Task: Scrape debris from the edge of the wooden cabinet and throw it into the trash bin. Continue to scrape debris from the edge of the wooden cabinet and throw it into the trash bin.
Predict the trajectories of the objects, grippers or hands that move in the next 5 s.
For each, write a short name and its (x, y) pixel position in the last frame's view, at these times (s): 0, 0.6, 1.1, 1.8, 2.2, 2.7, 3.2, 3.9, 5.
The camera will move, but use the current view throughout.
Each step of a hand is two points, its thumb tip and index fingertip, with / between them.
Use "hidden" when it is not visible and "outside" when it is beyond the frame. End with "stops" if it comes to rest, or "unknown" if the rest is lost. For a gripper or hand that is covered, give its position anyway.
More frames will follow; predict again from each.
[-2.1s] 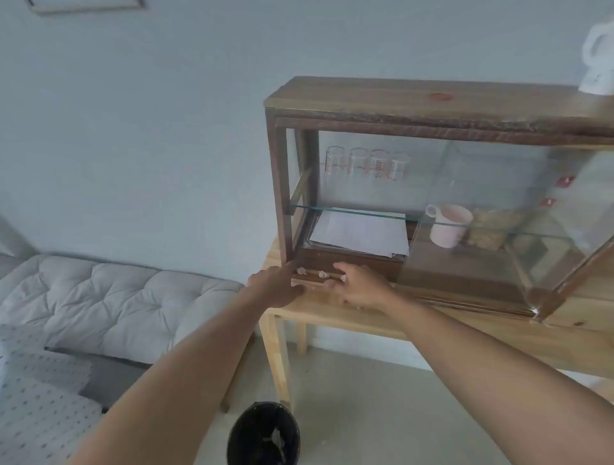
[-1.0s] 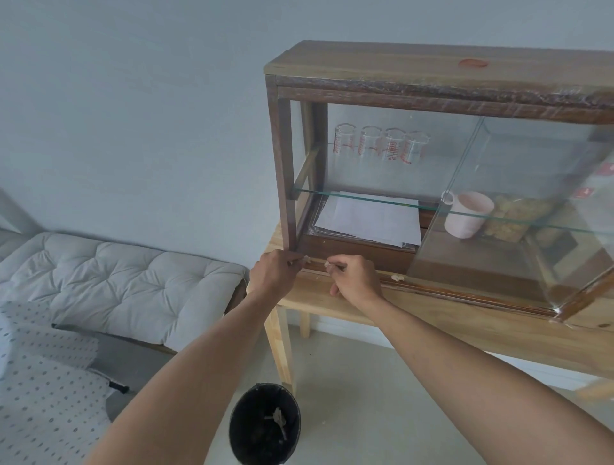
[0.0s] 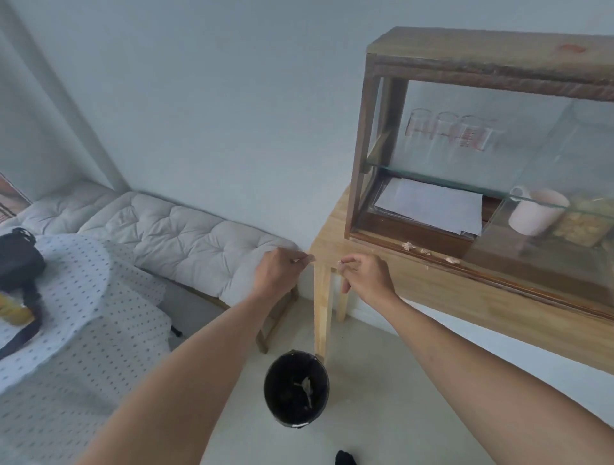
small pale debris scrap: (310, 258) (272, 325) (268, 352) hidden hidden hidden hidden hidden hidden
small pale debris scrap: (340, 265) (303, 326) (294, 348) hidden hidden hidden hidden hidden hidden
small pale debris scrap: (408, 246) (408, 246) (408, 246) (408, 246) (408, 246) (408, 246) (408, 246) (404, 248) (371, 252)
small pale debris scrap: (425, 252) (425, 252) (425, 252) (425, 252) (425, 252) (425, 252) (425, 252) (425, 253) (410, 255)
left hand: (310, 253)/(308, 254) (267, 325)/(272, 323) (262, 351)/(267, 352) (266, 345)/(261, 336) (276, 317)/(269, 301) (322, 272)/(318, 253) (384, 250)/(382, 232) (408, 251)/(411, 241) (372, 252)/(369, 250)
right hand: (339, 264)/(337, 265) (300, 325)/(301, 329) (295, 347)/(295, 351) (306, 338)/(307, 332) (315, 316)/(318, 307) (362, 287)/(364, 279) (421, 265)/(420, 255) (427, 255)/(425, 245) (416, 263)/(409, 263)

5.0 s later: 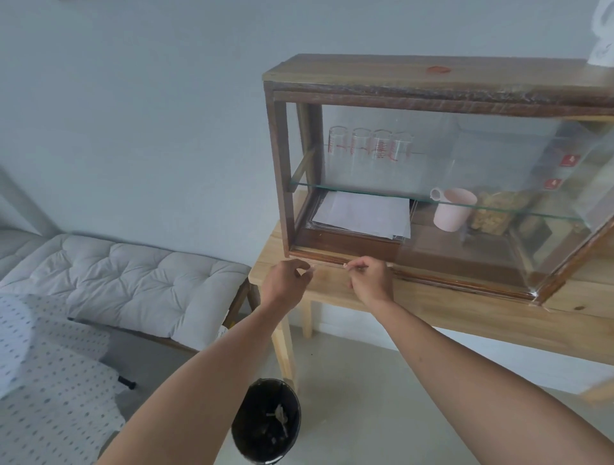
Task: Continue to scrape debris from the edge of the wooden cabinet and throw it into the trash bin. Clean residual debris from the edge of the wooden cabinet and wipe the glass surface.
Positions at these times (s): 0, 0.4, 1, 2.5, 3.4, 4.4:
small pale debris scrap: (311, 268) (261, 298) (227, 373) hidden hidden hidden
small pale debris scrap: (346, 266) (296, 296) (257, 353) hidden hidden hidden
small pale debris scrap: (386, 265) (386, 265) (386, 265) (386, 265) (384, 268) (372, 267)
left hand: (310, 268)/(308, 266) (260, 297)/(259, 295) (224, 373)/(225, 372) (257, 303)/(253, 291) (305, 270)/(302, 257) (295, 290)/(289, 261)
right hand: (352, 273)/(345, 274) (297, 297)/(296, 302) (259, 353)/(258, 359) (305, 298)/(307, 296) (387, 269)/(385, 270) (375, 269)/(374, 273)

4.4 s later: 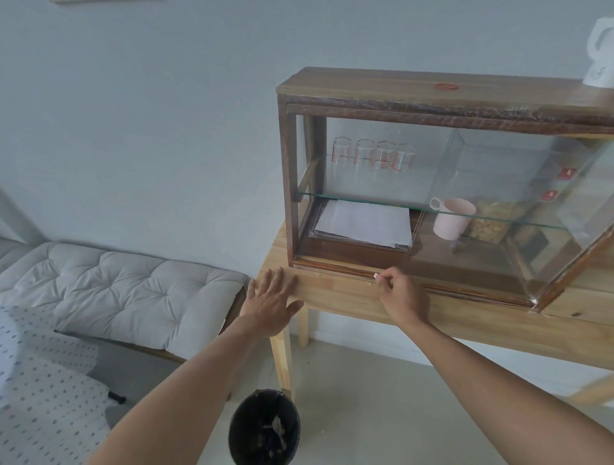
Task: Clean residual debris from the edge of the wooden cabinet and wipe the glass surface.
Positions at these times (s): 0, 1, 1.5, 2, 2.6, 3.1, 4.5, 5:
small pale debris scrap: (377, 276) (280, 376) hidden hidden hidden hidden hidden hidden
sliding glass cabinet door: (491, 211) (491, 211) (491, 211) (491, 211) (491, 211) (491, 211) (437, 210) (392, 206)
left hand: (300, 299)/(293, 271) (294, 304)/(292, 271) (294, 306)/(292, 271) (297, 308)/(293, 270) (293, 314)/(286, 284) (309, 287)/(297, 247) (311, 238)/(285, 187) (313, 239)/(283, 188)
right hand: (380, 277)/(379, 282) (282, 375)/(284, 372) (292, 371)/(294, 364) (329, 342)/(329, 345) (383, 341)/(379, 343) (413, 307)/(425, 282) (407, 217)/(410, 148) (361, 210)/(359, 142)

